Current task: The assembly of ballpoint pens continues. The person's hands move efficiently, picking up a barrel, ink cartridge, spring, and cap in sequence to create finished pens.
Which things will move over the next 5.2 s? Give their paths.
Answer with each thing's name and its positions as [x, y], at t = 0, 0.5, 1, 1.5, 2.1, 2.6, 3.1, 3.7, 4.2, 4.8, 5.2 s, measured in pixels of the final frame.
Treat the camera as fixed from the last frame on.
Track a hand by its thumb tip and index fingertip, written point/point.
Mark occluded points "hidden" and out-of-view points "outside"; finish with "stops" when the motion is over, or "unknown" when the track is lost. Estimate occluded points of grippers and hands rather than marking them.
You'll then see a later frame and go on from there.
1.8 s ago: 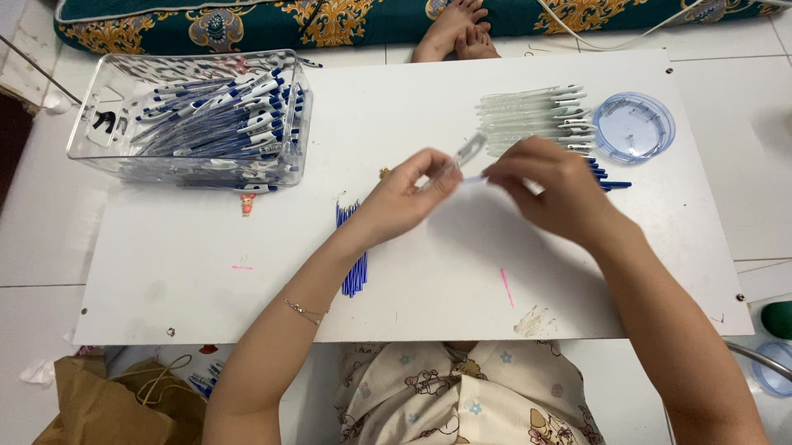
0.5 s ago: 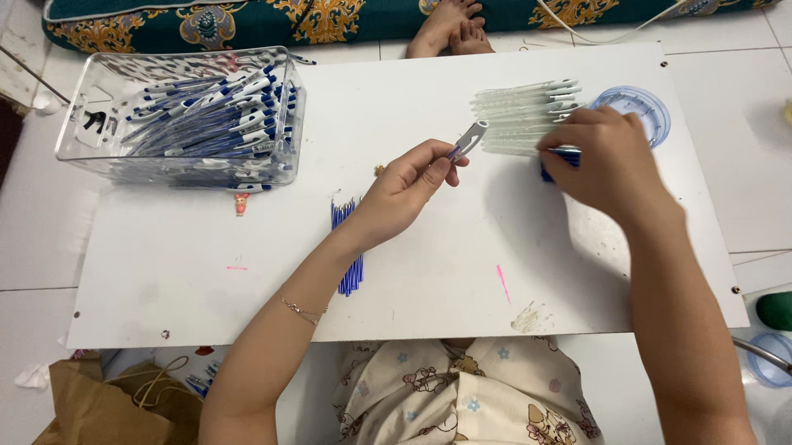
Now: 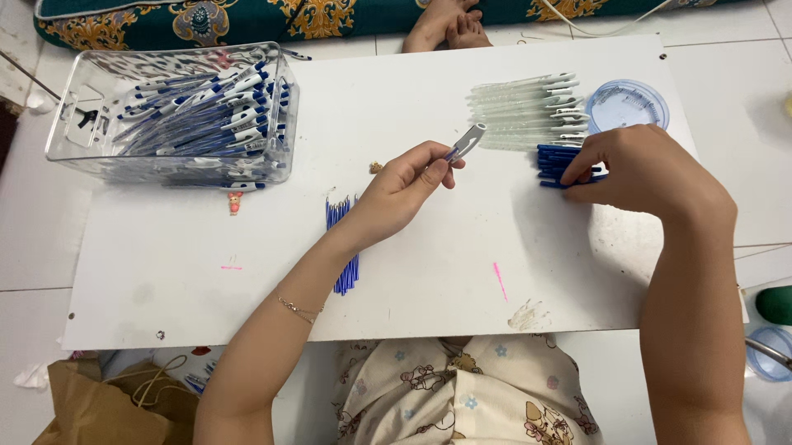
clear pen barrel with white clip: [444, 162] [441, 170] [433, 172] [436, 171] [434, 166] [428, 161] [432, 169] [403, 128] [183, 100] hidden hidden
dark blue pen plunger cap: [567, 184] [542, 157] [528, 148] [548, 138] [534, 151] [530, 147] [496, 164] hidden hidden hidden hidden
left hand: [443, 162]/[461, 166] [451, 174]/[462, 173] [446, 171]/[456, 169] [446, 172]/[458, 167] [446, 162]/[459, 155] [441, 158]/[449, 147] [449, 161]/[455, 149] [408, 123]/[410, 125] [199, 88]/[203, 63] [383, 198]/[362, 208] [372, 198]/[352, 201]
right hand: [575, 193]/[566, 190] [538, 162]/[538, 160] [529, 149]/[525, 145] [541, 145]/[537, 142] [510, 162]/[509, 143] [532, 152]/[532, 140] [499, 168]/[500, 155] [493, 168]/[498, 126] [501, 159]/[495, 145] [636, 127]/[628, 118] [627, 126]/[636, 131]

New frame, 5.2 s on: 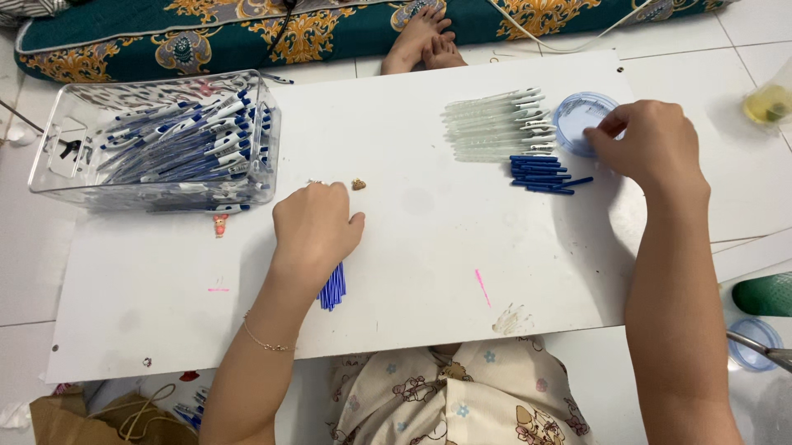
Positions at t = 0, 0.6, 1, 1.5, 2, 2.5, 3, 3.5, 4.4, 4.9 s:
blue ink cartridge: hidden [365, 235] [375, 239] [376, 237] [388, 217] [392, 215] [397, 208] [396, 206] [435, 198] hidden
small metal spring: hidden hidden [429, 220] [421, 222] [446, 189] [437, 196] [436, 183] [437, 182] hidden hidden
clear pen barrel with white clip: hidden hidden hidden hidden hidden hidden hidden hidden [466, 159] [408, 185]
left hand: [355, 214]/[335, 217] [394, 226]/[402, 218] [410, 227]/[413, 219] [411, 229]/[408, 219] [415, 204]/[413, 210] [419, 200]/[414, 207] [415, 193]/[422, 196] [408, 196]/[423, 198] [429, 206]/[437, 168] [414, 188]/[426, 176]
right hand: [592, 133]/[601, 138] [503, 171]/[494, 164] [436, 215]/[442, 214] [428, 216]/[432, 216] [450, 185]/[452, 184] [443, 191]/[446, 189] [460, 167]/[446, 145] [526, 125]/[513, 104] [449, 181]/[450, 152] [576, 179]/[571, 170]

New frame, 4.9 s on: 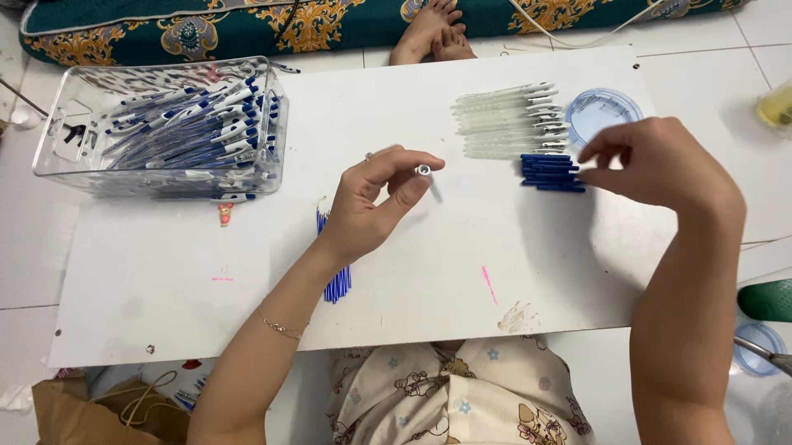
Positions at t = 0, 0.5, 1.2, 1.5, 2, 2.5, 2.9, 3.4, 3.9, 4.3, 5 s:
clear pen barrel with white clip: [421, 177] [415, 192] [394, 183] [394, 186] [400, 191] [407, 198] [326, 130] [204, 103] hidden hidden hidden
dark blue pen plunger cap: [579, 180] [593, 172] [481, 178] [470, 187] [459, 191] [464, 201] [396, 139] hidden hidden hidden hidden
blue ink cartridge: hidden hidden hidden hidden hidden hidden hidden [344, 246] hidden hidden [374, 234]
left hand: [427, 180]/[439, 169] [446, 202]/[446, 183] [438, 188]/[442, 166] [441, 191]/[445, 172] [445, 200]/[445, 175] [453, 209]/[449, 182] [377, 140]/[386, 133] [225, 94]/[226, 74] [370, 207]/[348, 215] [356, 200]/[341, 197] [382, 204]/[384, 193]
right hand: [588, 177]/[584, 167] [595, 180]/[594, 182] [492, 175]/[493, 175] [480, 184]/[479, 184] [462, 194]/[465, 186] [469, 198]/[470, 205] [452, 196]/[451, 181] [444, 203]/[440, 194] [555, 145]/[548, 148] [609, 131]/[603, 117] [570, 135]/[572, 136]

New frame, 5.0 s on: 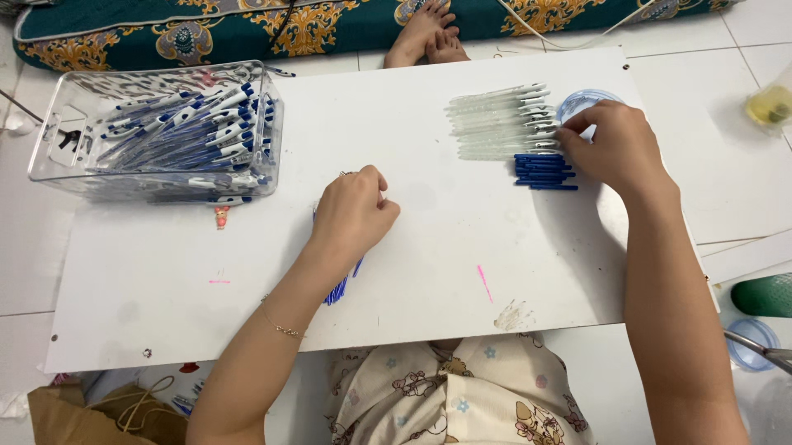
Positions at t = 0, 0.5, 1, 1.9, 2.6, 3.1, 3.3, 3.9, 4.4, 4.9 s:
blue ink cartridge: [369, 235] [362, 220] [371, 216] [396, 205] [400, 200] [391, 198] [392, 197] [403, 201] [455, 237] hidden
small metal spring: hidden [554, 135] [552, 138] [457, 178] [445, 185] [435, 175] [435, 175] [445, 176] hidden hidden
clear pen barrel with white clip: hidden hidden hidden hidden hidden [500, 159] [534, 128] [513, 128] [475, 174] [399, 160]
left hand: [377, 205]/[379, 194] [386, 185]/[391, 178] [404, 185]/[406, 181] [422, 194]/[434, 187] [427, 195]/[434, 194] [417, 185]/[420, 187] [418, 185]/[421, 190] [425, 188]/[430, 192] [425, 194]/[461, 182] [399, 164]/[399, 163]
right hand: [562, 134]/[564, 136] [561, 135]/[563, 134] [560, 140]/[564, 138] [467, 175]/[458, 172] [467, 167]/[458, 148] [495, 161]/[493, 153] [524, 123]/[520, 114] [532, 116]/[530, 97] [485, 146]/[486, 128] [526, 174]/[520, 178]

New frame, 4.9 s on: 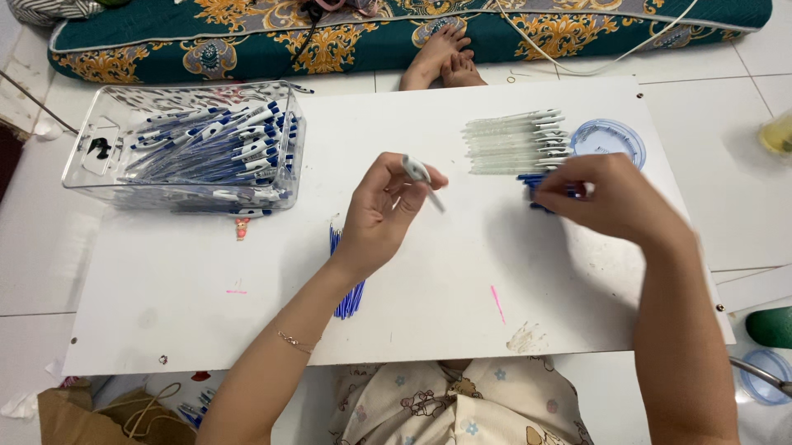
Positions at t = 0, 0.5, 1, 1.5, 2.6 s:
clear pen barrel with white clip: [423, 182] [431, 191] [430, 196] [422, 198] [418, 202]
dark blue pen plunger cap: hidden [569, 211] [526, 189] [513, 182] [507, 189]
left hand: [424, 186]/[423, 184] [439, 195]/[437, 189] [437, 199]/[450, 186] [440, 197]/[444, 187] [444, 198]/[446, 192]
right hand: [543, 197]/[537, 200] [591, 218]/[585, 219] [544, 189]/[541, 188] [536, 177]/[531, 177] [530, 178]/[527, 189]

